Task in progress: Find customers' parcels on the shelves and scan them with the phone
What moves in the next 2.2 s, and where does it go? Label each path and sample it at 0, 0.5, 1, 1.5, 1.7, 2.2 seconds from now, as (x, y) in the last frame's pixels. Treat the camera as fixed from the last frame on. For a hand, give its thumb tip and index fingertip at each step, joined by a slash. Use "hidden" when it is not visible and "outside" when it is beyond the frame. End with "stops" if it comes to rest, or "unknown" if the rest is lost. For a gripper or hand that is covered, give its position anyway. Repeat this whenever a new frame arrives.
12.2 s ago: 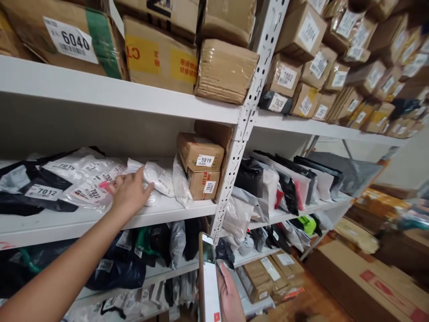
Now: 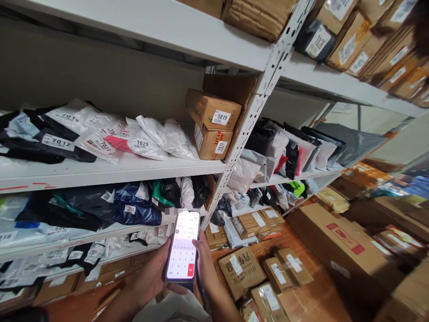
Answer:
left hand: (171, 240)/(183, 237) (174, 247)/(184, 242) (173, 248)/(182, 239) (171, 259)/(177, 235) (169, 276)/(176, 233) (167, 272)/(179, 231)
right hand: (192, 242)/(189, 228) (190, 257)/(191, 229) (193, 256)/(191, 228) (191, 264)/(190, 227) (193, 261)/(190, 226) (188, 254)/(190, 230)

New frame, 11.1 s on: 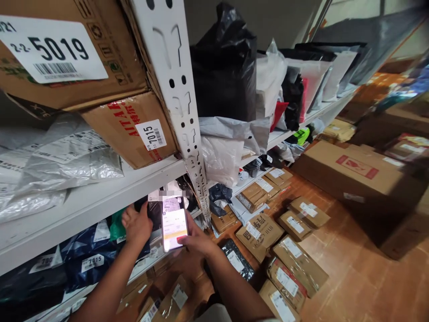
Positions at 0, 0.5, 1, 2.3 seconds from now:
smartphone: (174, 223) (204, 248) (196, 245) (170, 210)
small black plastic parcel: (155, 213) (145, 211) hidden hidden
left hand: (144, 215)/(144, 202) (173, 196)/(171, 193) (159, 201)/(154, 192) unknown
right hand: (178, 244)/(176, 212) (213, 267)/(204, 233) (205, 260)/(196, 231) (181, 203)/(169, 201)

